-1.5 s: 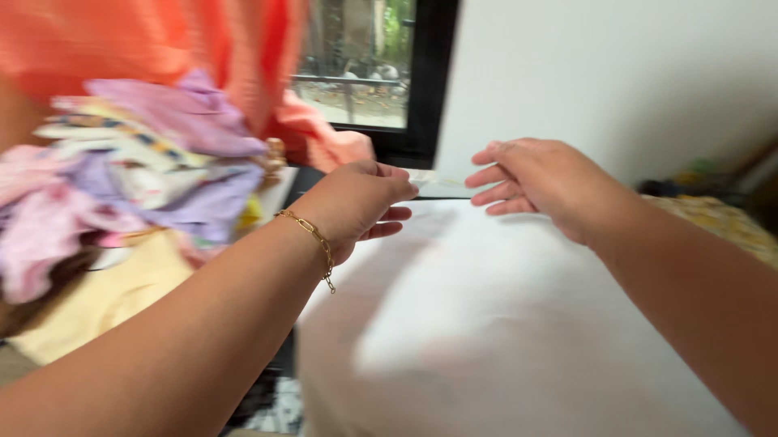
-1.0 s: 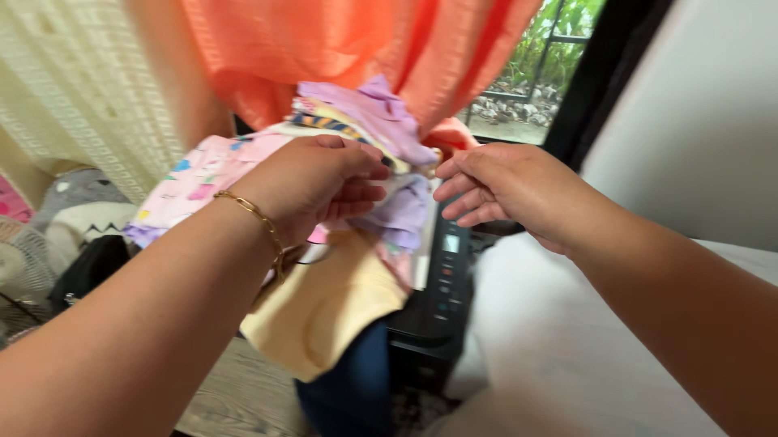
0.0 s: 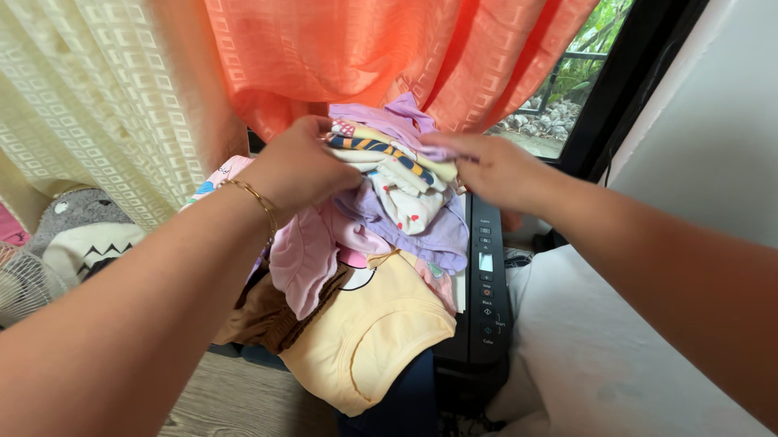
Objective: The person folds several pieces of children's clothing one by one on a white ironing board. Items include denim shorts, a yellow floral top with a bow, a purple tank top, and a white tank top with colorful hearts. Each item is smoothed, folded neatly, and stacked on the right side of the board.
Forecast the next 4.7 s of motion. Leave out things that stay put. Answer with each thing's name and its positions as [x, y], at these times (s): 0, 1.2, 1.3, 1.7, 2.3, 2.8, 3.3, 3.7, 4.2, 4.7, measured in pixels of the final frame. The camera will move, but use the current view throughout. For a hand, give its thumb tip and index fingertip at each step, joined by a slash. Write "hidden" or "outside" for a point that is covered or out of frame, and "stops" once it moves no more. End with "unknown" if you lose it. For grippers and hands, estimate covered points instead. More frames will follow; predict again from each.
purple tank top: [395, 125] [429, 59] [437, 59] [386, 117] hidden hidden hidden [702, 315] [717, 368] [708, 353]
stack of folded white and cream printed clothes: [383, 158] [394, 156] [397, 160] [377, 169] [459, 90] [642, 150] outside [734, 404] outside outside
left hand: [358, 178]/[332, 126] [359, 179]/[369, 154] [356, 184]/[372, 156] [363, 180]/[376, 148] [454, 137]/[429, 168] [579, 122]/[576, 205] [630, 243]/[668, 273] [606, 250]/[678, 282] [686, 316]/[657, 311] [768, 375]/[719, 353]
right hand: [462, 169]/[424, 138] [446, 21]/[435, 32] [441, 18]/[442, 20] [379, 145]/[360, 115] [480, 64]/[459, 65] [671, 113]/[609, 134] outside outside/[725, 347] outside [742, 296]/[703, 301]

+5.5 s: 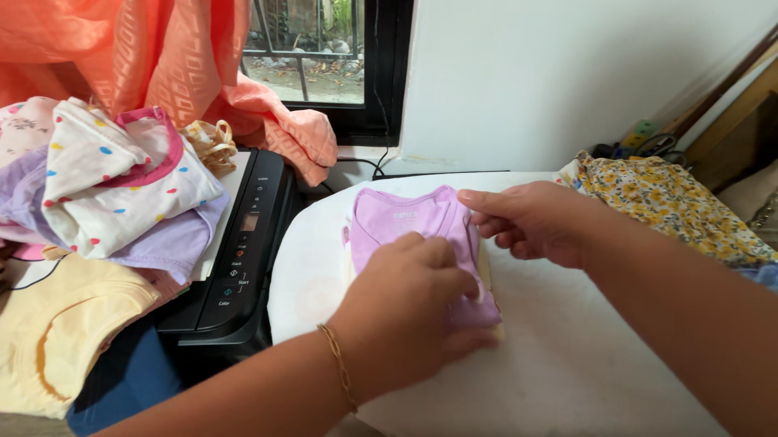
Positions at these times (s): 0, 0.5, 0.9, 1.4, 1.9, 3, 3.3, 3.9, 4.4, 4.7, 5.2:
purple tank top: [419, 234] [420, 243] [416, 234] [317, 155] [255, 118] [439, 214] [442, 226] [452, 237] [450, 208] [455, 166] [439, 223]
stack of folded white and cream printed clothes: [485, 297] [485, 297] [485, 297] [399, 270] [440, 162] [452, 306] stops
left hand: [482, 343]/[468, 305] [478, 345]/[483, 333] [436, 281]/[446, 257] [284, 123]/[312, 124] [226, 77]/[245, 84] [453, 292]/[478, 260] [423, 272]/[434, 234] [431, 306]/[443, 284] [447, 281]/[448, 253] [381, 210]/[385, 227] [389, 256]/[394, 277]
right hand: [467, 195]/[482, 223] [470, 199]/[463, 202] [510, 192]/[513, 188] [399, 359]/[384, 271] [454, 135]/[443, 134] [537, 244]/[524, 267] [488, 227]/[495, 248] [495, 241]/[497, 229] [463, 297]/[450, 228] [483, 202]/[479, 202] [448, 328]/[422, 258]

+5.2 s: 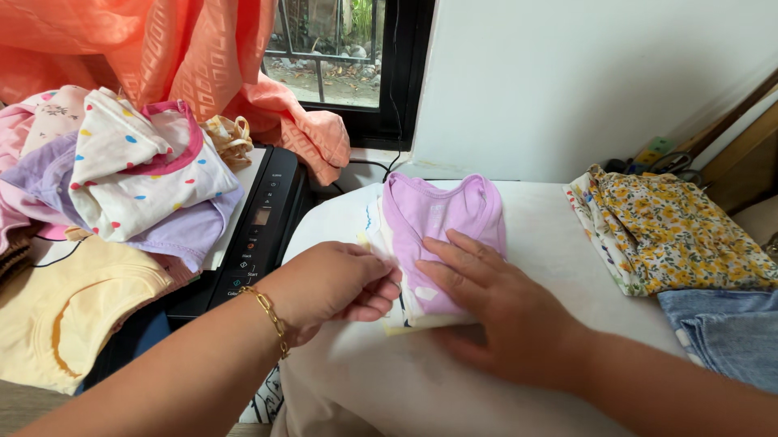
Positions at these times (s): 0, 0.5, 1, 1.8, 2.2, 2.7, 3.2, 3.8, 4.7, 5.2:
purple tank top: [444, 231] [440, 222] [451, 158] [420, 236] [428, 246] [427, 253] [428, 238] [633, 152] [648, 196] [660, 195]
stack of folded white and cream printed clothes: [416, 310] [435, 295] [442, 264] [429, 306] [430, 322] [421, 316] [419, 305] [631, 221] [654, 274] [658, 274]
left hand: [392, 261]/[396, 281] [388, 249]/[409, 262] [387, 148]/[436, 208] [388, 190]/[371, 220] [424, 255]/[394, 195] [379, 248]/[339, 248] [404, 220]/[391, 252] [621, 151]/[588, 148] [646, 217]/[615, 226] [620, 211]/[600, 211]
right hand: [447, 336]/[425, 264] [476, 301]/[440, 231] [479, 208]/[461, 172] [479, 272]/[464, 225] [458, 222]/[449, 182] [482, 235]/[496, 239] [475, 217]/[459, 236] [702, 166]/[674, 157] [673, 209]/[691, 170] [658, 224]/[653, 193]

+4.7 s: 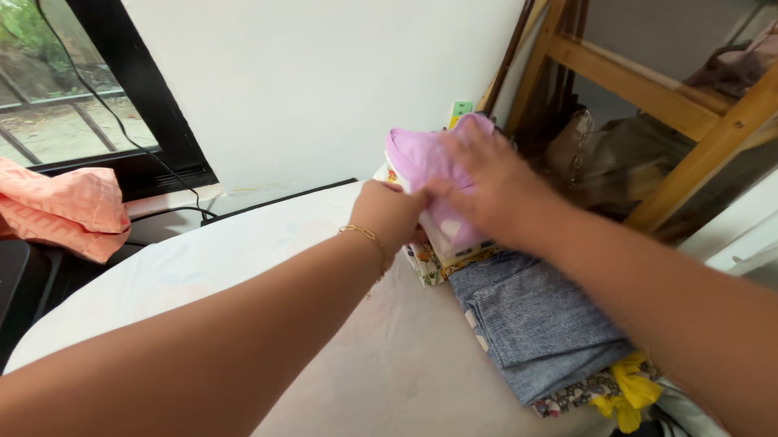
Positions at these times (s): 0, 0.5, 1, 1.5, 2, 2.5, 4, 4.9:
white tank top with colorful hearts and pink trim: outside outside outside outside outside outside [224, 352] [236, 379]
left hand: [430, 195]/[418, 208] [396, 201]/[387, 203] [83, 229]/[91, 229] outside outside outside [80, 189]/[116, 196] [135, 368]/[110, 376]
right hand: [439, 184]/[449, 138] [443, 199]/[433, 168] [151, 193]/[165, 159] outside outside outside [320, 180]/[311, 184] [313, 268]/[353, 239]

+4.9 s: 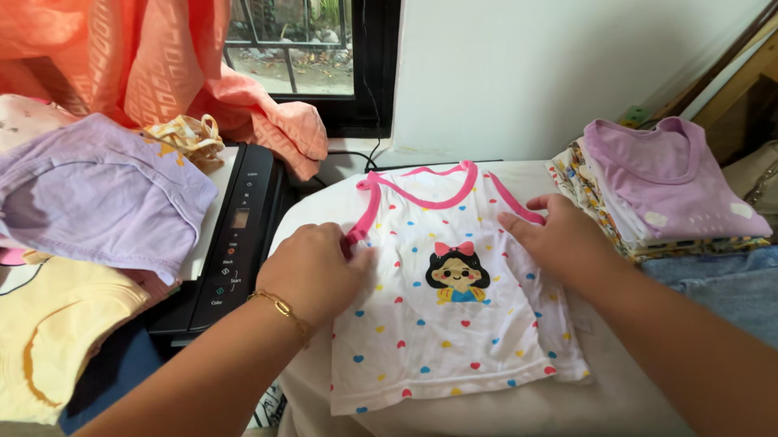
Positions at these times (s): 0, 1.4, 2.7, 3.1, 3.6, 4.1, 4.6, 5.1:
left hand: [365, 255]/[335, 258] [327, 299]/[290, 294] [360, 170]/[341, 172] [415, 243]/[403, 196] [361, 245]/[328, 189] [356, 318]/[348, 254] [425, 326]/[420, 268] [381, 267]/[365, 218]
right hand: [501, 220]/[532, 205] [560, 287]/[582, 277] [476, 159]/[485, 174] [431, 244]/[435, 202] [513, 247]/[543, 198] [549, 329]/[566, 265] [455, 309]/[455, 255] [492, 241]/[506, 191]

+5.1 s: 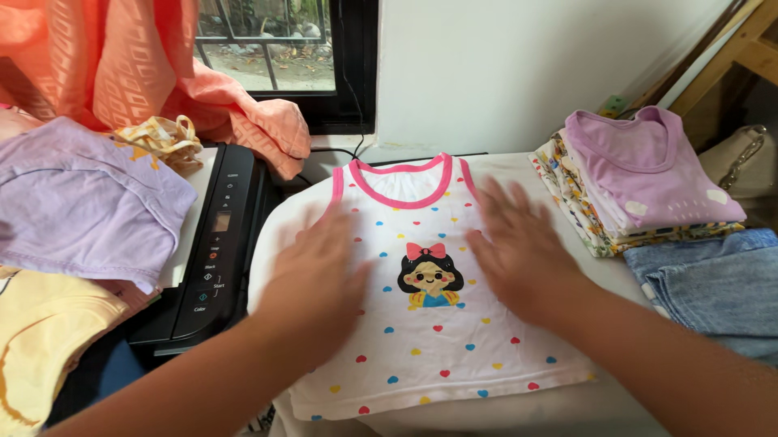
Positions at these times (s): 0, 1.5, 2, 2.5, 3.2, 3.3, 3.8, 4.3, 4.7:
white tank top with colorful hearts and pink trim: [428, 285] [430, 287] [412, 260] [389, 246] [422, 63] [413, 136] [420, 235] [419, 254] [420, 258]
left hand: [362, 268]/[344, 219] [463, 170]/[443, 171] [416, 98]/[410, 96] [360, 76]/[367, 80] [246, 6]/[260, 2] [259, 131]/[261, 135] [301, 275]/[289, 281] [287, 297]/[268, 301] [299, 301]/[267, 315]
right hand: [473, 239]/[486, 188] [550, 352]/[566, 377] [522, 306]/[504, 315] [499, 252]/[491, 256] [593, 47]/[568, 47] [579, 133]/[586, 154] [550, 286]/[564, 309] [564, 307]/[579, 337] [557, 311]/[585, 347]

